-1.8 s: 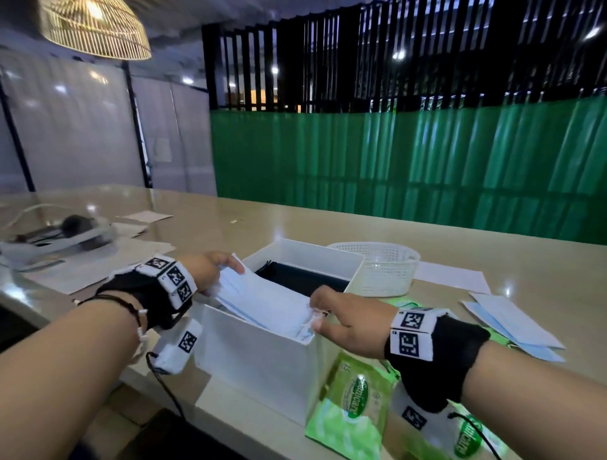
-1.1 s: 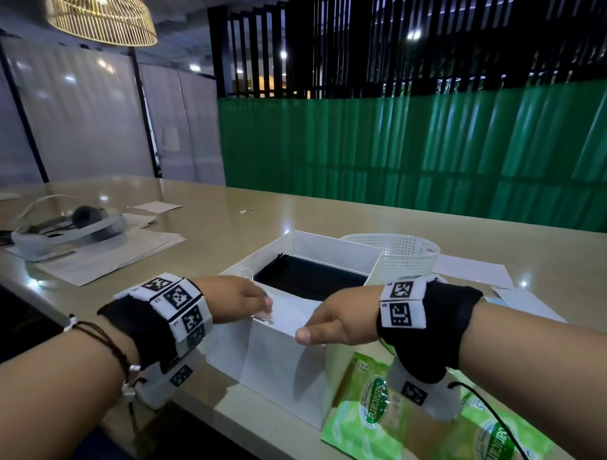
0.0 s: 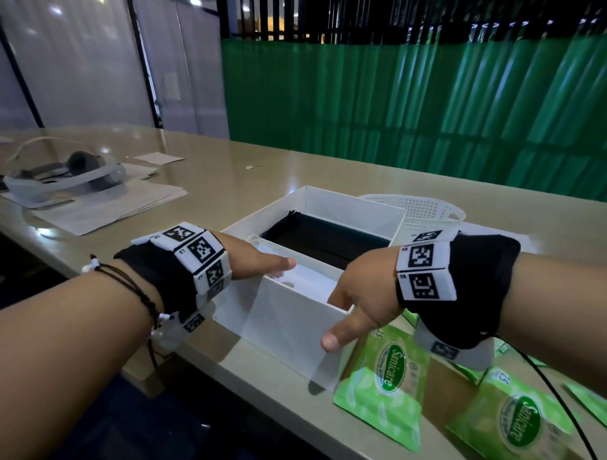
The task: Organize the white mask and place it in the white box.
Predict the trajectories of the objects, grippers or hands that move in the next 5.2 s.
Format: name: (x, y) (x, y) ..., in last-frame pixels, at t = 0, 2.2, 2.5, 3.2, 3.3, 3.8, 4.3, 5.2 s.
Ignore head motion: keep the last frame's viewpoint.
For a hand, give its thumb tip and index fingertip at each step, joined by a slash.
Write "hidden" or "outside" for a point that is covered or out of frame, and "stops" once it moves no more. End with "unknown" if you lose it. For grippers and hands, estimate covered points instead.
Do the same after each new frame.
stack of white face masks: (305, 280) (291, 273) stops
white and pale blue face masks: hidden hidden (575, 287) outside outside outside outside outside

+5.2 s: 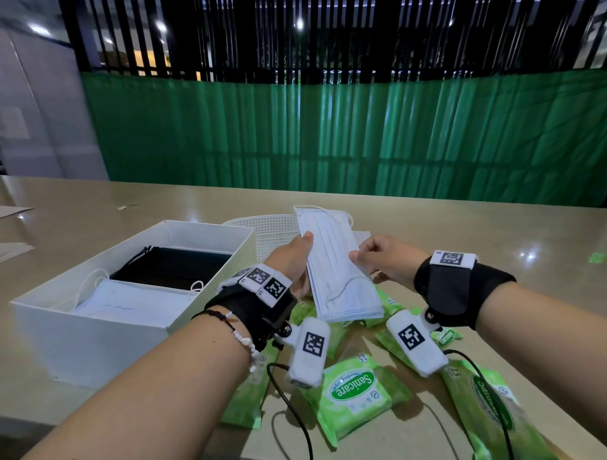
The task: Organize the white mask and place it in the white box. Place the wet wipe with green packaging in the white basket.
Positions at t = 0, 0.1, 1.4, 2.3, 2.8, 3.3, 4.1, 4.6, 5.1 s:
white and pale blue face masks: (337, 266) (328, 255) (145, 301) (139, 303) (148, 307) (145, 306) (150, 308) (146, 312) (142, 309)
left hand: (310, 234)/(319, 247) (302, 226)/(313, 237) (99, 295)/(93, 300) (132, 279)/(123, 306) (146, 287)/(134, 312) (139, 278)/(95, 317) (142, 304)/(125, 304) (160, 302)/(134, 307) (266, 279)/(259, 267)
right hand: (347, 255)/(360, 259) (340, 256)/(346, 265) (179, 292)/(194, 302) (137, 373)/(166, 338) (138, 369)/(166, 337) (143, 358)/(172, 336) (141, 368)/(150, 329) (146, 364)/(146, 325) (277, 310)/(268, 293)

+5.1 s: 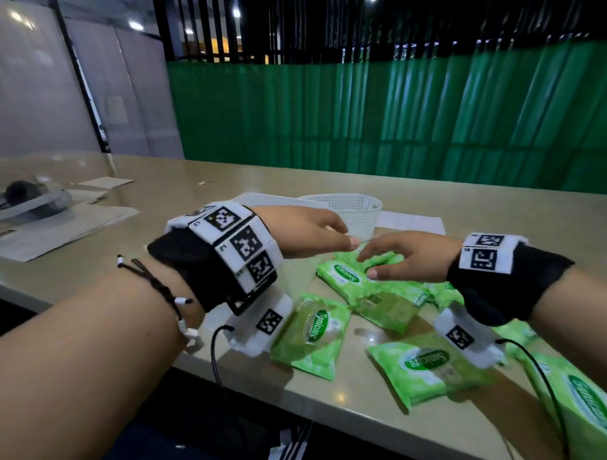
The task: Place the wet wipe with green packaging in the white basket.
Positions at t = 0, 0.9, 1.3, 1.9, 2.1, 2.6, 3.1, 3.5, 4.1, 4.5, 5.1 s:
green wet wipe pack: (313, 334) (334, 341) (358, 319) (399, 282) (396, 292) (361, 308) (351, 305) (342, 249) (353, 197) (345, 161) (330, 176)
green wet wipe pack: (427, 367) (417, 370) (418, 360) (438, 293) (409, 302) (376, 309) (363, 309) (357, 244) (363, 193) (350, 158) (333, 174)
left hand: (357, 241)/(344, 232) (348, 347)/(326, 309) unknown
right hand: (359, 274)/(348, 259) (435, 400)/(389, 335) (438, 392)/(402, 331) (432, 304)/(435, 254) (405, 316)/(410, 257) (358, 315)/(376, 266) (348, 332)/(366, 264) (405, 241)/(388, 234) (369, 194)/(359, 188) (407, 220)/(413, 218) (365, 225)/(359, 201)

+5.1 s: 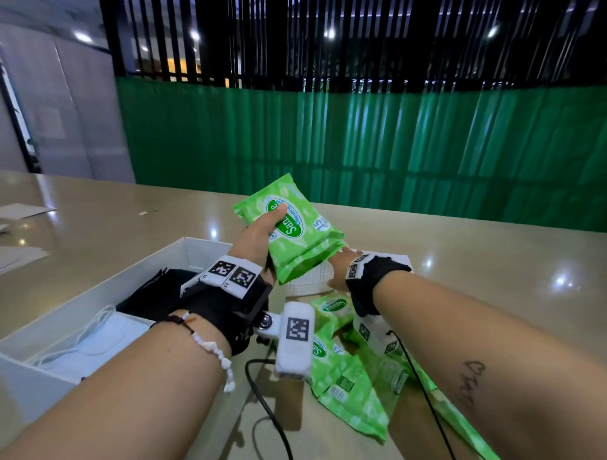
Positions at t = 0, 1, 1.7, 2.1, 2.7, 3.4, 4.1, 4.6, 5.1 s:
white plastic basket: (309, 278) (365, 230) outside outside outside outside outside outside outside
green wet wipe pack: (286, 232) (286, 232) (389, 283) (384, 395) (358, 421) outside outside outside outside
green wet wipe pack: (291, 226) (291, 226) (398, 280) (397, 401) (370, 427) outside outside outside outside
left hand: (288, 209)/(298, 214) (294, 209)/(293, 213) (422, 286)/(388, 236) (435, 427)/(414, 341) (403, 455)/(384, 361) outside/(429, 454) outside/(398, 440) outside outside/(395, 427)
right hand: (333, 279)/(324, 247) (383, 252)/(383, 252) (496, 450)/(499, 451) outside outside outside outside outside outside

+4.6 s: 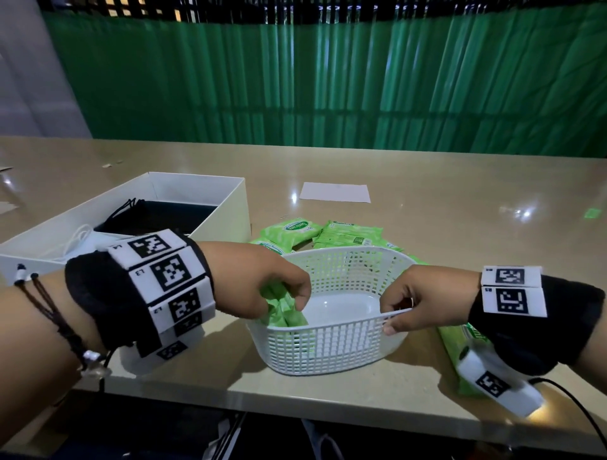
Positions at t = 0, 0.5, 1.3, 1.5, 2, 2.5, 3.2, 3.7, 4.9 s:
green wet wipe pack: (275, 308) (277, 302) (267, 311) (263, 313) (280, 326) (270, 312) (256, 292) (256, 303) (270, 301)
green wet wipe pack: (288, 316) (288, 305) (284, 313) (281, 316) (292, 327) (282, 314) (269, 297) (271, 306) (280, 303)
green wet wipe pack: (461, 357) (461, 357) (461, 357) (461, 357) (461, 357) (461, 357) (475, 339) (391, 222) (283, 311)
left hand: (269, 307)/(306, 307) (316, 321)/(319, 274) (285, 319)/(293, 302) (286, 319)/(290, 301) (305, 346)/(307, 311) (307, 336)/(274, 308) (291, 297)/(276, 242) (278, 286)/(270, 256) (306, 344)/(299, 267)
right hand: (378, 329)/(393, 330) (378, 330)/(394, 334) (379, 331)/(398, 333) (377, 329)/(391, 327) (375, 331)/(386, 331) (465, 322)/(477, 312) (454, 328)/(463, 300) (384, 184)/(417, 179) (374, 219)/(370, 221)

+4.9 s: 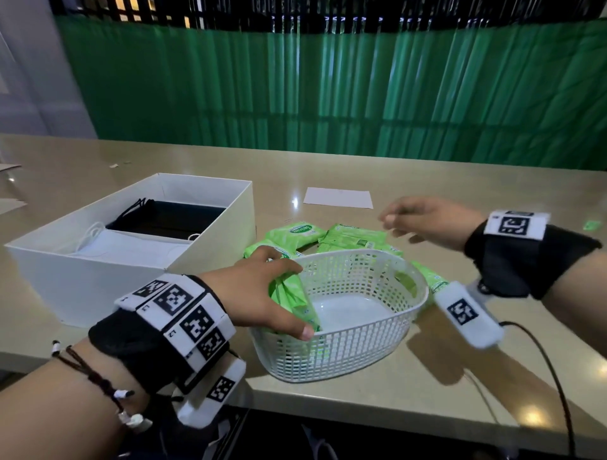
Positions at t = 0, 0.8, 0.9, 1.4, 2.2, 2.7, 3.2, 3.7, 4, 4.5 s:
white plastic basket: (337, 315) (340, 306) (340, 305) (339, 306) (334, 315) (342, 309) (344, 305) stops
green wet wipe pack: (277, 299) (280, 288) (279, 288) (278, 288) (283, 292) (281, 297) (281, 285) stops
green wet wipe pack: (286, 302) (291, 289) (291, 289) (289, 289) (296, 289) (299, 292) (295, 284) stops
green wet wipe pack: (298, 304) (318, 285) (317, 285) (310, 287) (313, 286) (323, 279) (319, 271) (310, 262) stops
green wet wipe pack: (425, 283) (415, 293) (416, 292) (458, 254) (323, 287) (329, 287) (328, 287) stops
green wet wipe pack: (353, 239) (353, 239) (353, 239) (353, 239) (353, 239) (353, 239) (353, 239) (346, 229) (348, 229) (367, 170)
left hand: (313, 340)/(305, 267) (300, 318)/(307, 259) (299, 319)/(307, 259) (302, 319)/(307, 257) (308, 314)/(309, 249) (320, 305)/(317, 237) (304, 315)/(313, 250) stops
right hand: (379, 223)/(374, 225) (418, 311)/(390, 272) (416, 310)/(390, 270) (450, 283)/(449, 220) (343, 311)/(323, 263) (370, 264)/(353, 247) (403, 257)/(394, 232) (357, 253)/(354, 229) (365, 248)/(363, 228) (388, 202)/(377, 180)

